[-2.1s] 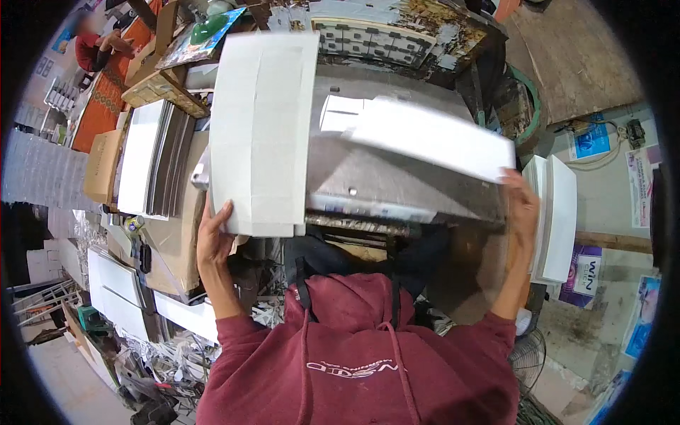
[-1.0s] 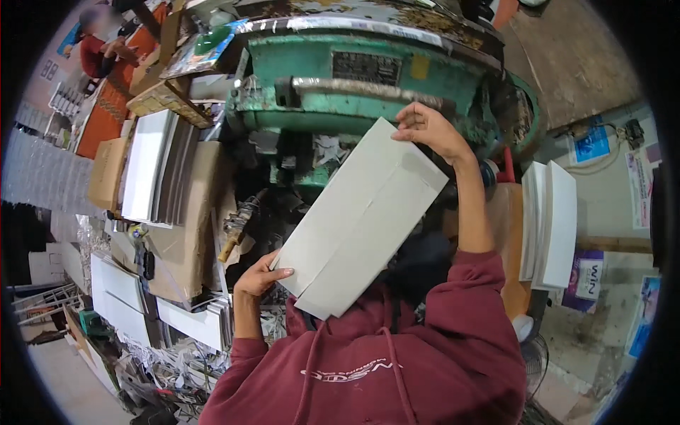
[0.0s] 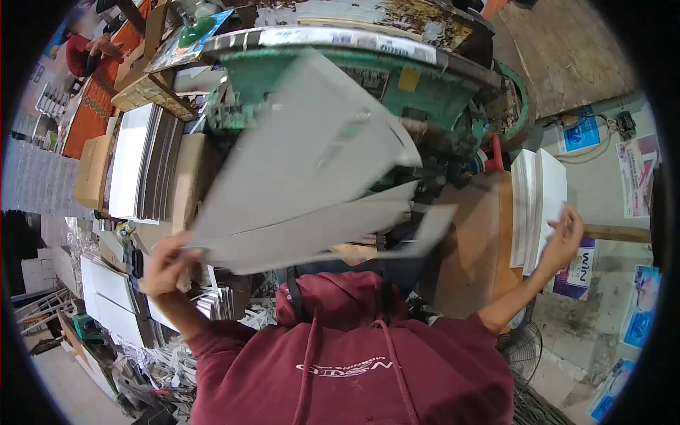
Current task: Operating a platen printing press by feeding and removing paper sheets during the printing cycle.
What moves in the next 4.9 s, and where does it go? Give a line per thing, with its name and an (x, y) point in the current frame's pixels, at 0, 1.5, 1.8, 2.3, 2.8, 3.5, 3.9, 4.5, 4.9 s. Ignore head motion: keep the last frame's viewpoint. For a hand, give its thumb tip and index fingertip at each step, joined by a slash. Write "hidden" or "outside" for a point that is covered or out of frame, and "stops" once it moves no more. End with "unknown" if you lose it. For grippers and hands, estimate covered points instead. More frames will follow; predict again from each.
white card sheet with grey back: (308, 170) (260, 76) (353, 192) (416, 189) (204, 161) (127, 159) stops
white card sheet with grey back: hidden (408, 148) (340, 225) (432, 197) (60, 194) hidden hidden hidden hidden
left hand: (192, 257)/(191, 239) (139, 166)/(142, 119) (301, 190)/(341, 158) (383, 193)/(397, 151) (73, 239)/(69, 231) (136, 176)/(123, 169) (144, 200)/(136, 189) (123, 200)/(117, 217) (120, 195)/(109, 225)
right hand: (565, 211)/(568, 205) (514, 193)/(516, 183) (433, 200)/(435, 189) (452, 190)/(436, 168) (566, 175)/(582, 160) (540, 250)/(541, 245) (541, 269)/(549, 265) (527, 259)/(536, 263) (537, 254)/(540, 256)

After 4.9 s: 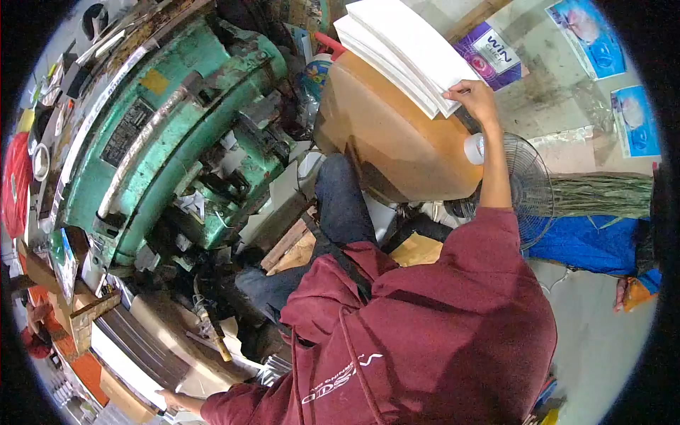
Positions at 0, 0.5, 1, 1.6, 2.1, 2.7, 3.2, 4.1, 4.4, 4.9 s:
white card sheet with grey back: (414, 45) outside (189, 172) hidden hidden hidden (161, 161) (120, 385) (126, 374) (125, 369)
white card sheet with grey back: hidden hidden (408, 35) (408, 35) (417, 36) (415, 34) outside hidden hidden hidden
left hand: (150, 388)/(170, 411) (192, 325)/(177, 336) (270, 276)/(257, 282) (259, 273)/(250, 273) (257, 273)/(248, 272) (258, 274)/(249, 272) (140, 218)/(122, 206) (176, 414)/(153, 414) (172, 394)/(151, 393) (156, 386)/(159, 414)
right hand: (447, 93)/(451, 91) (470, 26)/(466, 22) (253, 113)/(253, 113) (359, 60)/(372, 40) (444, 89)/(456, 84) (453, 82)/(454, 79) (412, 9)/(403, 4) (351, 33)/(366, 18) (439, 81)/(451, 70) (451, 76)/(455, 78)

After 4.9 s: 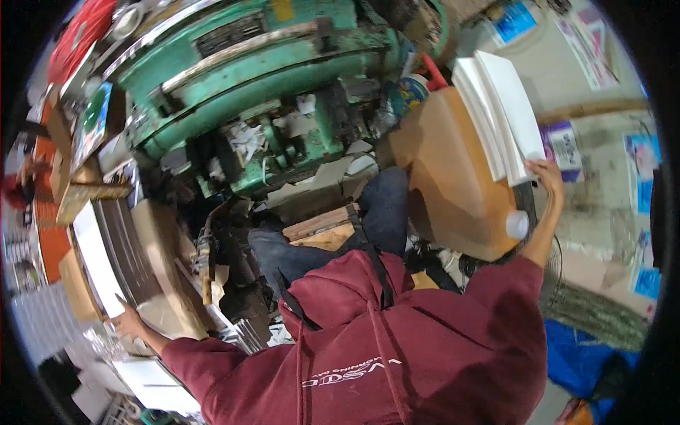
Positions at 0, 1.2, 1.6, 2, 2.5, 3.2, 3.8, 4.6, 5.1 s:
white card sheet with grey back: hidden (286, 211) (84, 256) (98, 259) (98, 259) (98, 259) (98, 259) hidden hidden
white card sheet with grey back: (512, 104) (274, 126) (240, 87) hidden hidden hidden (274, 193) (97, 272) (97, 268)
white card sheet with grey back: hidden (513, 109) (513, 109) (513, 109) (515, 113) (529, 111) (292, 132) hidden hidden
left hand: (117, 292)/(104, 319) (234, 270)/(239, 229) (116, 328)/(96, 306) (126, 285)/(114, 289) (121, 295)/(114, 301) (107, 249)/(84, 257) (273, 239)/(247, 197) (127, 309)/(111, 295) (120, 297)/(120, 312)
right hand: (527, 163)/(528, 166) (368, 104)/(363, 103) (367, 67)/(377, 37) (511, 150)/(525, 147) (515, 164)/(522, 164) (552, 165)/(553, 159) (402, 99)/(394, 98) (482, 96)/(498, 85) (518, 162)/(533, 161)

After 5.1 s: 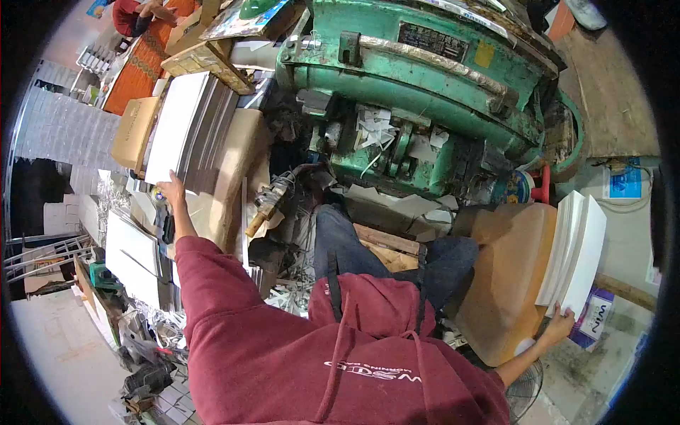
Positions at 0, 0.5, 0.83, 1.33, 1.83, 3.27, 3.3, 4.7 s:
white card sheet with grey back: hidden hidden (430, 95) (387, 210) (160, 127) (174, 135) (174, 135) hidden
white card sheet with grey back: (585, 257) (588, 253) (601, 253) (417, 132) hidden hidden hidden (174, 125)
white card sheet with grey back: hidden hidden hidden (581, 266) (581, 266) (593, 256) (595, 260) hidden
left hand: (168, 167)/(156, 179) (200, 129)/(171, 127) (348, 60)/(343, 26) (328, 236)/(350, 208) (151, 177)/(145, 153) (427, 126)/(447, 98) (432, 114)/(450, 86) (175, 168)/(164, 155)
right hand: (559, 303)/(569, 309) (564, 309)/(567, 308) (601, 313)/(603, 310) (496, 173)/(492, 168) (551, 152)/(563, 134) (579, 309)/(578, 309) (586, 312)/(587, 313) (564, 257)/(580, 264)

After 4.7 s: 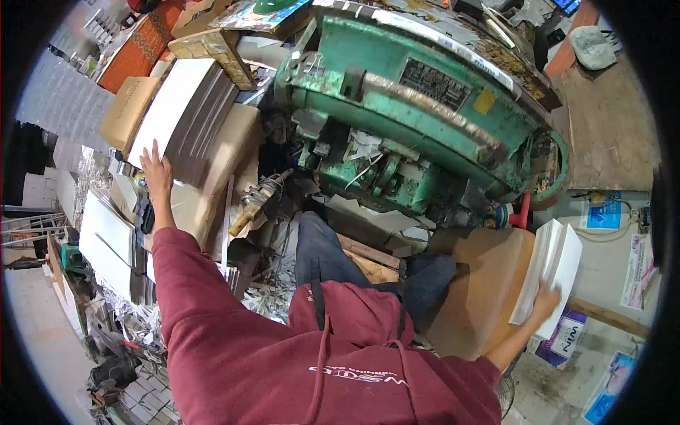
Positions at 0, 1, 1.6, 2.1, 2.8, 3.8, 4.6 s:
white card sheet with grey back: hidden hidden (436, 167) (268, 138) (169, 111) (194, 107) (194, 107)
white card sheet with grey back: (563, 276) (562, 282) (535, 181) (425, 122) hidden (461, 122) (321, 127)
left hand: (163, 155)/(154, 139) (355, 112)/(369, 78) (370, 184)/(369, 140) (173, 207)/(193, 164) (173, 148)/(148, 144) (414, 91)/(433, 57) (194, 163)/(227, 123)
right hand: (540, 279)/(554, 287) (536, 320)/(539, 324) (570, 266)/(570, 256) (478, 161)/(477, 148) (533, 320)/(542, 325) (536, 322)/(539, 325) (542, 328)/(539, 329)

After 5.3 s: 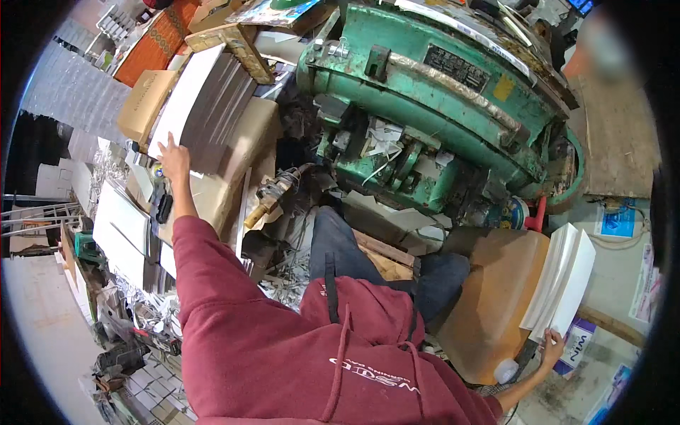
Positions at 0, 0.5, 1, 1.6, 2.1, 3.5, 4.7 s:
white card sheet with grey back: (574, 285) (579, 291) (600, 192) (425, 145) hidden hidden (182, 93)
left hand: (180, 146)/(167, 136) (184, 135)/(151, 148) (285, 198)/(274, 176) (331, 246)/(314, 235) (330, 234)/(326, 226) (468, 132)/(482, 109) (169, 151)/(166, 128)
right hand: (549, 330)/(550, 331) (564, 353)/(570, 347) (608, 292)/(611, 278) (489, 186)/(494, 175) (544, 327)/(556, 333) (569, 348)/(573, 343) (565, 269)/(576, 271)

